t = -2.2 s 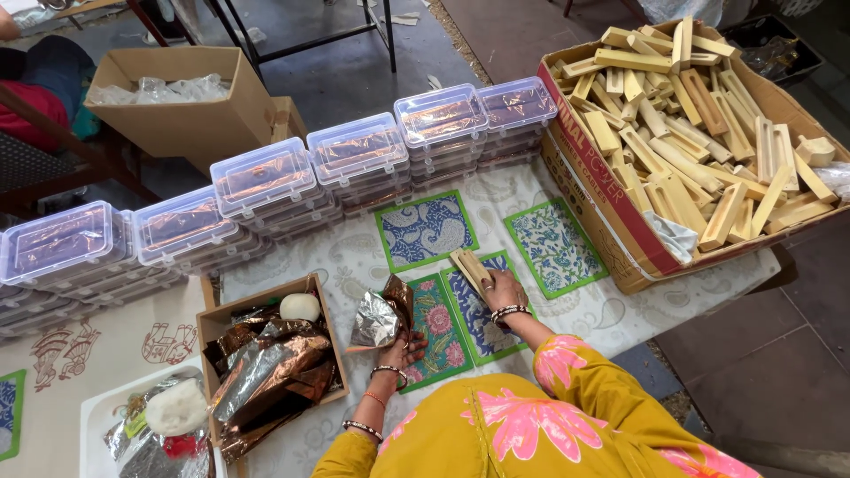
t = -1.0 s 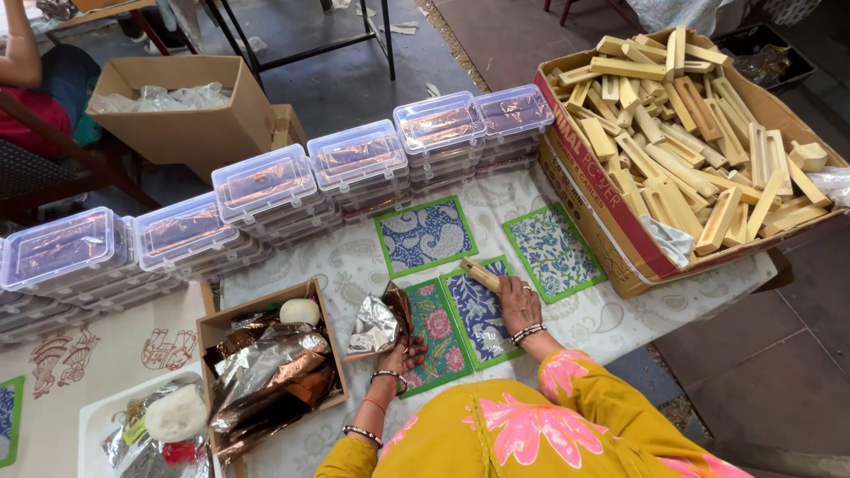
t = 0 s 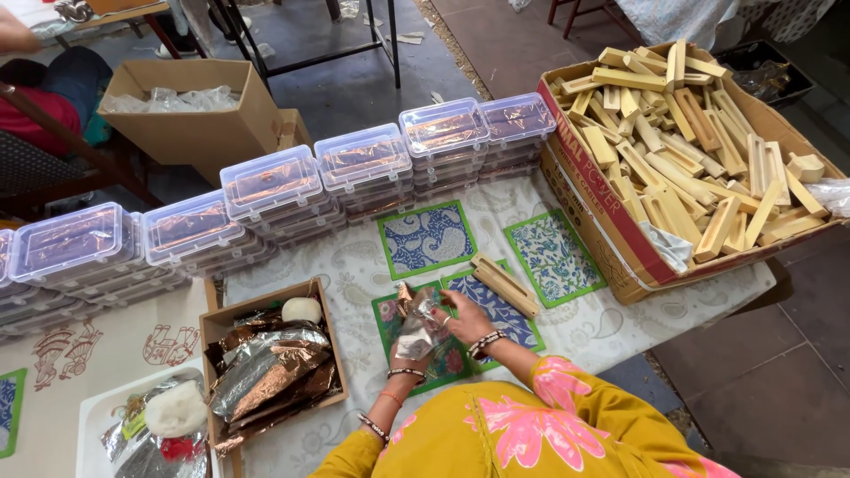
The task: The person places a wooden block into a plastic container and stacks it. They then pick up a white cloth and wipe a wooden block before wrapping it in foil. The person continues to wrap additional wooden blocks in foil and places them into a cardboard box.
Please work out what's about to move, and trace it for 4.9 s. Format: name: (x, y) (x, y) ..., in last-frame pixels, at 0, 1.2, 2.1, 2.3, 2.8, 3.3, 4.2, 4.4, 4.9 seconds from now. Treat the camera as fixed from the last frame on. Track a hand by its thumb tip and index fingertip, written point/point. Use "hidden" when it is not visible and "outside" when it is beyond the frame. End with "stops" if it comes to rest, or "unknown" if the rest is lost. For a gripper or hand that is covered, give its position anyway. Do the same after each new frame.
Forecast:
silver and copper foil sheet: (418, 324) (414, 262) (400, 278) (393, 278) (402, 285) (365, 289) (390, 282) (391, 289) (401, 283)
left hand: (432, 344)/(426, 335) (373, 295)/(365, 286) (407, 324)/(390, 289) (385, 297)/(349, 277) (376, 300)/(371, 302) (405, 311)/(398, 301) (410, 294)/(398, 306) (410, 296)/(406, 304) (402, 315)/(396, 329)
right hand: (433, 312)/(441, 291) (467, 273)/(465, 276) (458, 293)/(454, 293) (453, 294)/(451, 298) (469, 279)/(467, 281) (437, 275)/(441, 258) (435, 282)/(431, 275) (436, 282)/(431, 276) (451, 277)/(447, 277)

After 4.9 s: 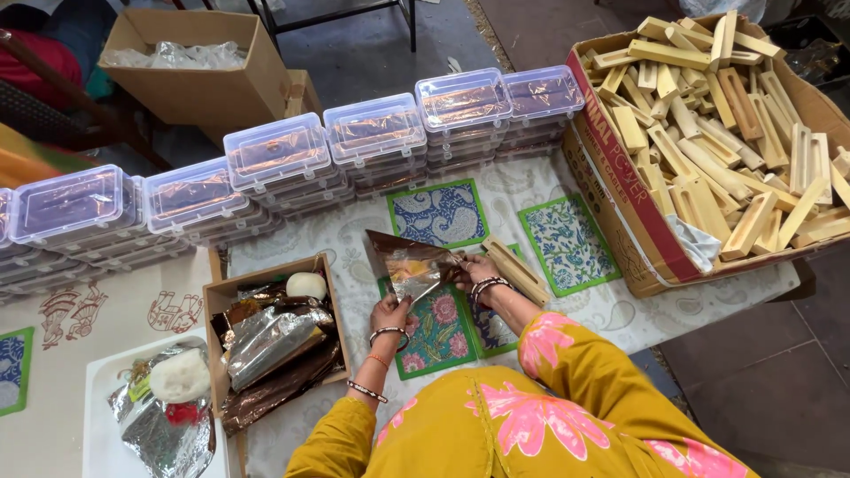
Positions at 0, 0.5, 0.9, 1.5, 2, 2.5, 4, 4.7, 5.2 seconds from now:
grooved wooden block: (515, 270) (515, 270) (515, 270) (515, 270) (515, 270) (515, 270) (498, 248) (505, 260) (441, 281)
silver and copper foil sheet: (410, 264) (414, 247) (419, 253) (406, 275) (402, 285) (397, 273) (418, 255) (410, 271) (403, 271)
left hand: (410, 297)/(403, 310) (430, 292)/(424, 268) (435, 294)/(432, 276) (450, 312)/(448, 300) (443, 323)/(445, 309) (443, 323)/(446, 309) (453, 314)/(456, 304) (463, 323)/(463, 289) (454, 329)/(456, 300)
right hand: (461, 261)/(457, 260) (456, 267)/(451, 268) (456, 270)/(450, 271) (444, 270)/(440, 253) (436, 251)/(437, 250) (426, 244)/(423, 240) (493, 242)/(492, 236) (512, 283)/(523, 256) (457, 304)/(456, 276)

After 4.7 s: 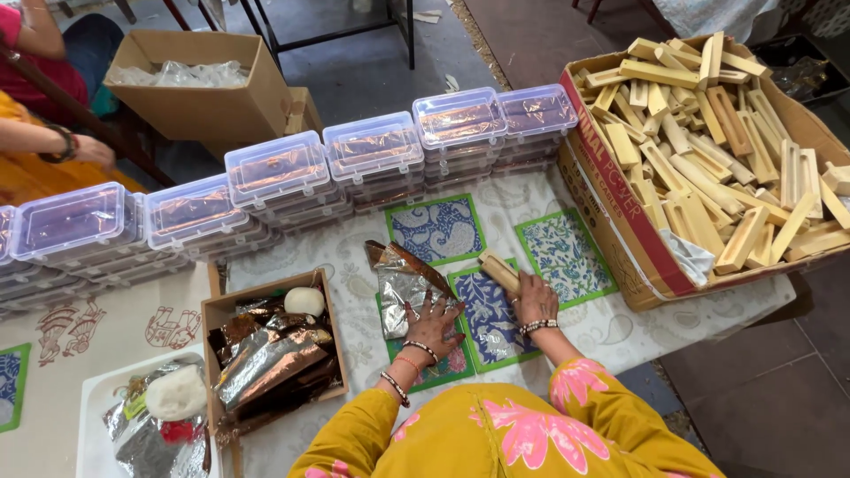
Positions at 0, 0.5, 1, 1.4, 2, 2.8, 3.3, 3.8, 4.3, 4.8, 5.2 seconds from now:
grooved wooden block: (503, 275) (440, 297) (420, 283) (442, 278) (468, 268) (434, 299) (441, 297) (486, 288) (466, 282) (395, 299) (426, 267)
silver and copper foil sheet: (409, 287) (402, 286) (404, 282) (413, 276) (417, 276) (403, 283) (404, 282) (417, 286) (409, 290) (395, 297) (400, 291)
left hand: (462, 339)/(462, 305) (453, 345)/(455, 315) (457, 342)/(456, 313) (446, 320)/(446, 321) (442, 326)/(451, 312) (440, 301)/(433, 314) (443, 306)/(437, 312) (445, 316)/(443, 313) (454, 339)/(451, 320) (456, 351)/(452, 327) (452, 343)/(453, 320)
right hand: (511, 298)/(521, 271) (456, 320)/(455, 291) (433, 305)/(437, 281) (450, 298)/(459, 273) (481, 289)/(487, 262) (451, 321)/(452, 295) (457, 320)/(460, 297) (475, 302)/(488, 294) (457, 302)/(468, 282) (415, 321)/(415, 299) (434, 289)/(441, 276)

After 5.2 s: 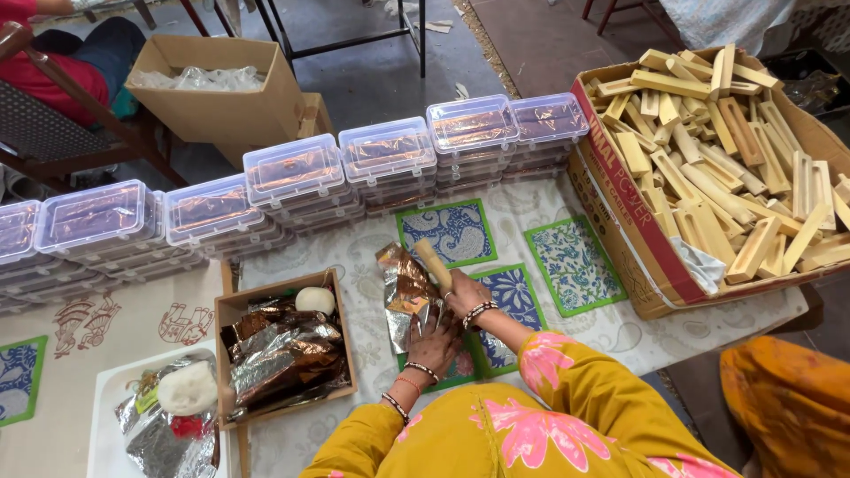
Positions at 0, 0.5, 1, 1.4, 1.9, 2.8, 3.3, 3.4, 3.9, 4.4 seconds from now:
grooved wooden block: (436, 267) (398, 311) (414, 311) (416, 320) (426, 318) hidden hidden hidden hidden hidden
left hand: (460, 343)/(461, 320) (459, 343)/(451, 328) (447, 353)/(453, 334) (434, 342)/(435, 323) (437, 345)/(427, 318) (415, 309)/(410, 304) (412, 303)/(405, 303) (407, 301)/(402, 299) (423, 316)/(426, 303) (422, 321)/(423, 301)
right hand: (443, 289)/(450, 276) (418, 325)/(419, 306) (440, 318)/(435, 302) (443, 326)/(435, 308) (446, 323)/(435, 305) (440, 324)/(439, 293) (452, 297)/(452, 293) (451, 296)/(451, 292) (452, 298)/(452, 293) (456, 291)/(460, 290)

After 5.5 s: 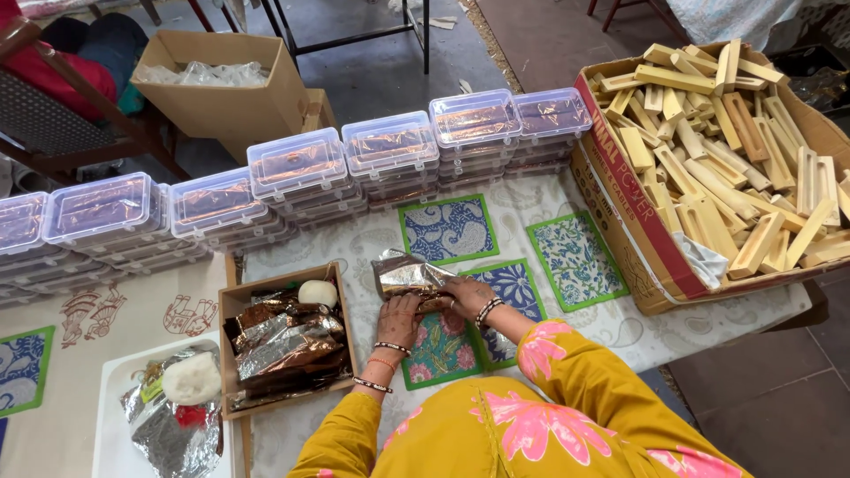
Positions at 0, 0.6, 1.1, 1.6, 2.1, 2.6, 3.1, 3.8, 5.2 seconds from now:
right hand: (442, 301)/(440, 289) (438, 284)/(449, 265) (437, 295)/(436, 272) (446, 260)/(448, 248) (428, 305)/(431, 291) (448, 313)/(438, 298) (446, 313)/(441, 289) (443, 319)/(444, 296) (449, 304)/(441, 292)

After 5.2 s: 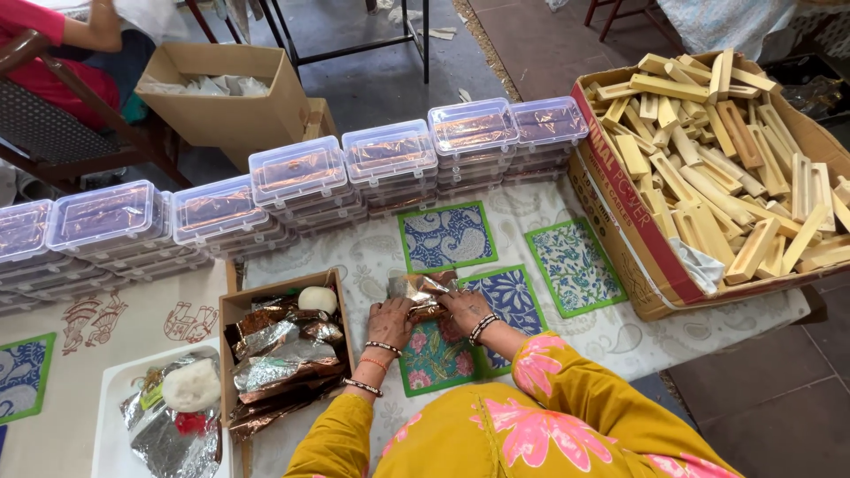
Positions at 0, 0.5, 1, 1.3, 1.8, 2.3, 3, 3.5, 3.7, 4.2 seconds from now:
silver and copper foil sheet: (424, 293) (424, 294) (426, 300) (427, 304) (427, 303) (429, 311) stops

